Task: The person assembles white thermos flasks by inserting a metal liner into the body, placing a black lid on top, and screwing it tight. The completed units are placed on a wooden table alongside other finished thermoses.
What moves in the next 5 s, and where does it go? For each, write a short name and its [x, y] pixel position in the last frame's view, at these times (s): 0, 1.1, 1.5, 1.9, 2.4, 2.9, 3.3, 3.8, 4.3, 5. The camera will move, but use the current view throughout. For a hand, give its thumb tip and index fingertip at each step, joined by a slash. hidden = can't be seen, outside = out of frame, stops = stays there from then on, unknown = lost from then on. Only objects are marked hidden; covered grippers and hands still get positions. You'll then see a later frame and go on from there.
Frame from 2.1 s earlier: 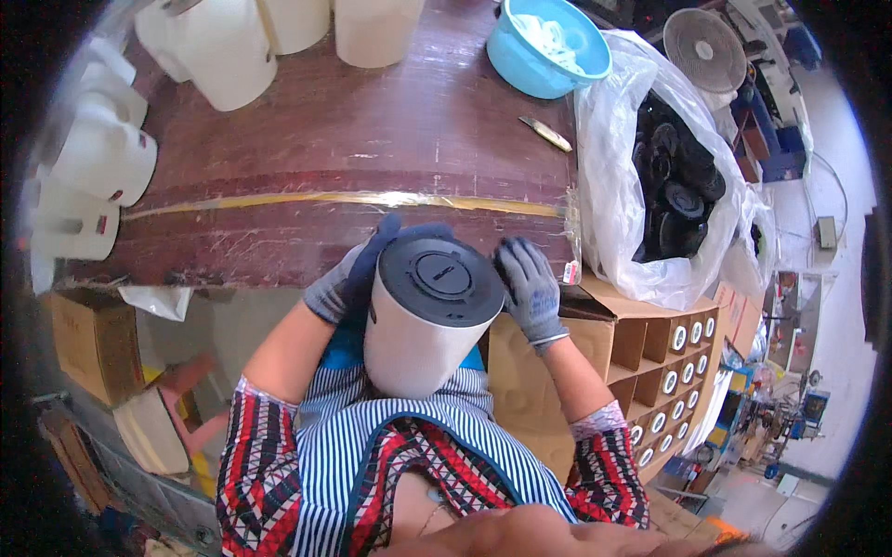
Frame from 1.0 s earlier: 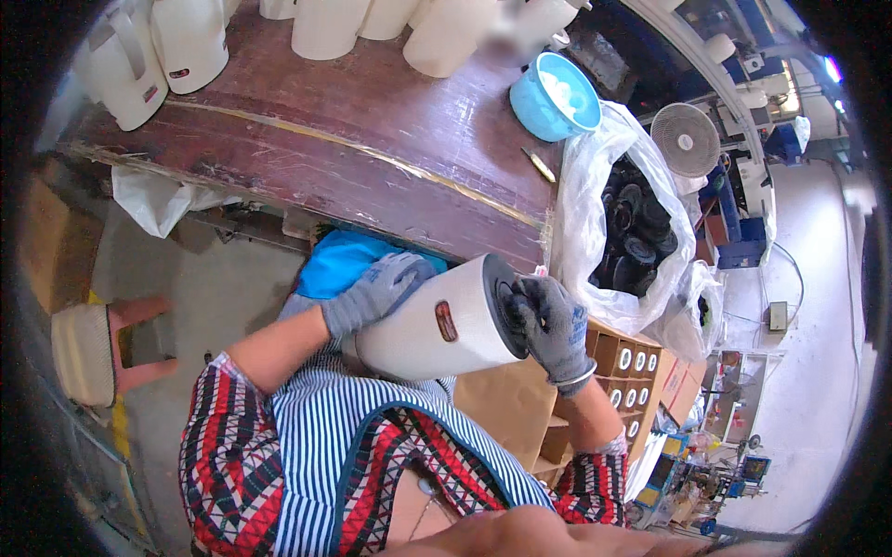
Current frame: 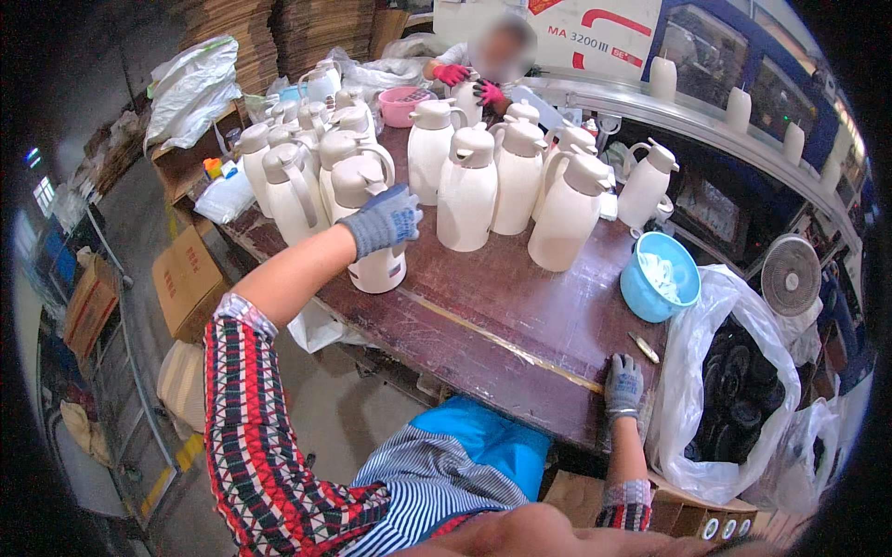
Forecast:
white thermos body: [467, 195] [460, 197] [520, 416] [525, 492] [510, 441] [543, 467] [543, 467] [543, 467] [544, 466] [536, 474]
shiny silver liner: hidden hidden outside outside outside outside [663, 375] [607, 384] [573, 434] [546, 463]
left hand: [401, 234]/[400, 235] [480, 165]/[462, 119] [409, 380]/[428, 358] [513, 430]/[529, 404] [524, 387]/[539, 364] [652, 493]/[665, 535] [632, 321]/[662, 324] [595, 385]/[605, 329] [548, 431]/[558, 393] unknown
right hand: [612, 371]/[615, 357] [559, 409]/[576, 379] [507, 478]/[558, 452] [552, 503]/[567, 493] outside unknown

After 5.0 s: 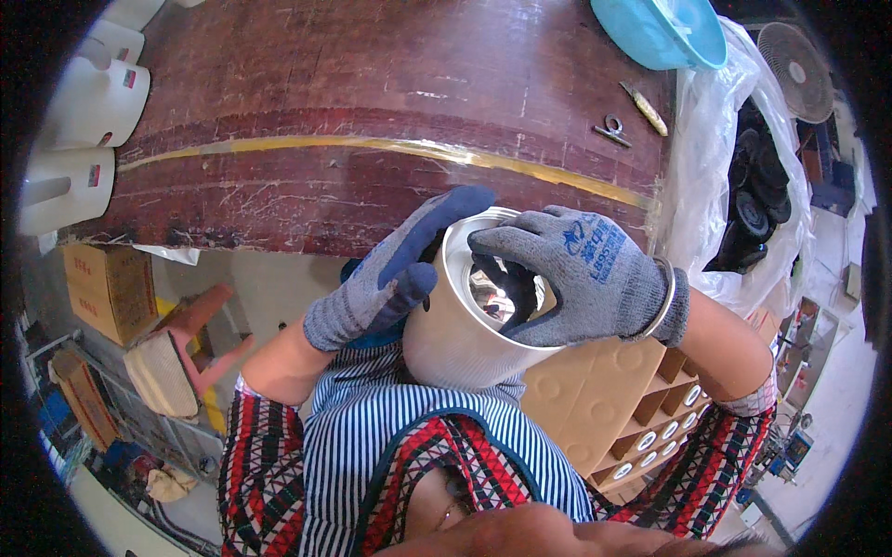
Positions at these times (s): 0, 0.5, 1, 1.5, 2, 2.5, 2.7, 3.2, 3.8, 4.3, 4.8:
white thermos body: [487, 314] [483, 314] [494, 314] [500, 330] [484, 336] [496, 347] [508, 353] [508, 353] [508, 353] [508, 353] [511, 363]
shiny silver liner: [502, 285] [502, 297] [515, 303] [531, 317] [522, 343] [527, 353] [527, 353] hidden hidden hidden hidden
round black lid: hidden hidden hidden hidden hidden hidden [788, 283] [585, 198] [661, 226] [618, 268] [565, 307]
right hand: [514, 328]/[477, 239] [513, 341]/[483, 259] [539, 347]/[477, 277] [592, 284]/[563, 213] [712, 229]/[731, 223] [752, 258]/[758, 256] [808, 273]/[823, 256] [615, 324]/[559, 329] [602, 286]/[734, 252] [667, 320]/[669, 225] [615, 365]/[599, 276]

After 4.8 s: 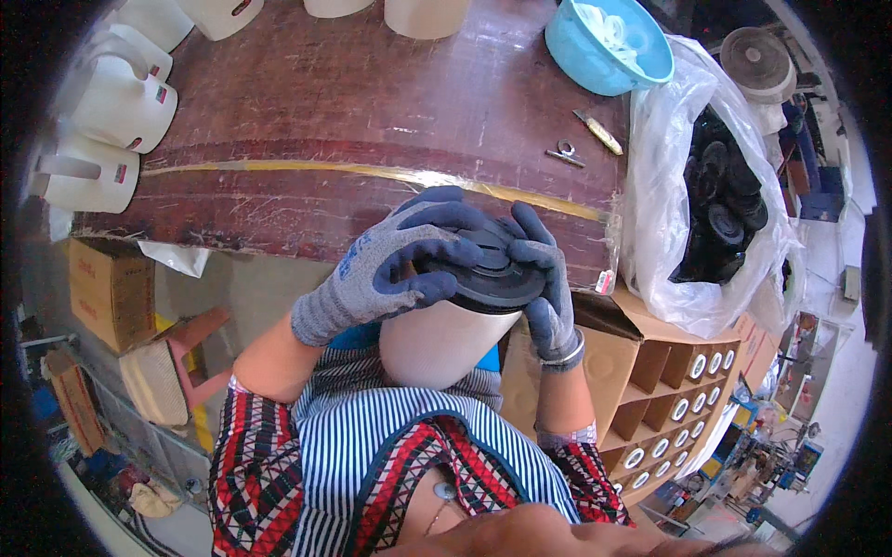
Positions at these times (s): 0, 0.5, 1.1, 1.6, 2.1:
round black lid: [482, 265] [460, 266] [463, 266] [471, 263] [477, 265]
left hand: [450, 295]/[470, 250] [422, 220]/[461, 234] [422, 226]/[457, 209] [367, 192]/[403, 168] [432, 251]/[454, 216]
right hand: [529, 310]/[512, 242] [468, 348]/[502, 275] [490, 344]/[503, 280] [510, 353]/[541, 268] [468, 364]/[487, 282]

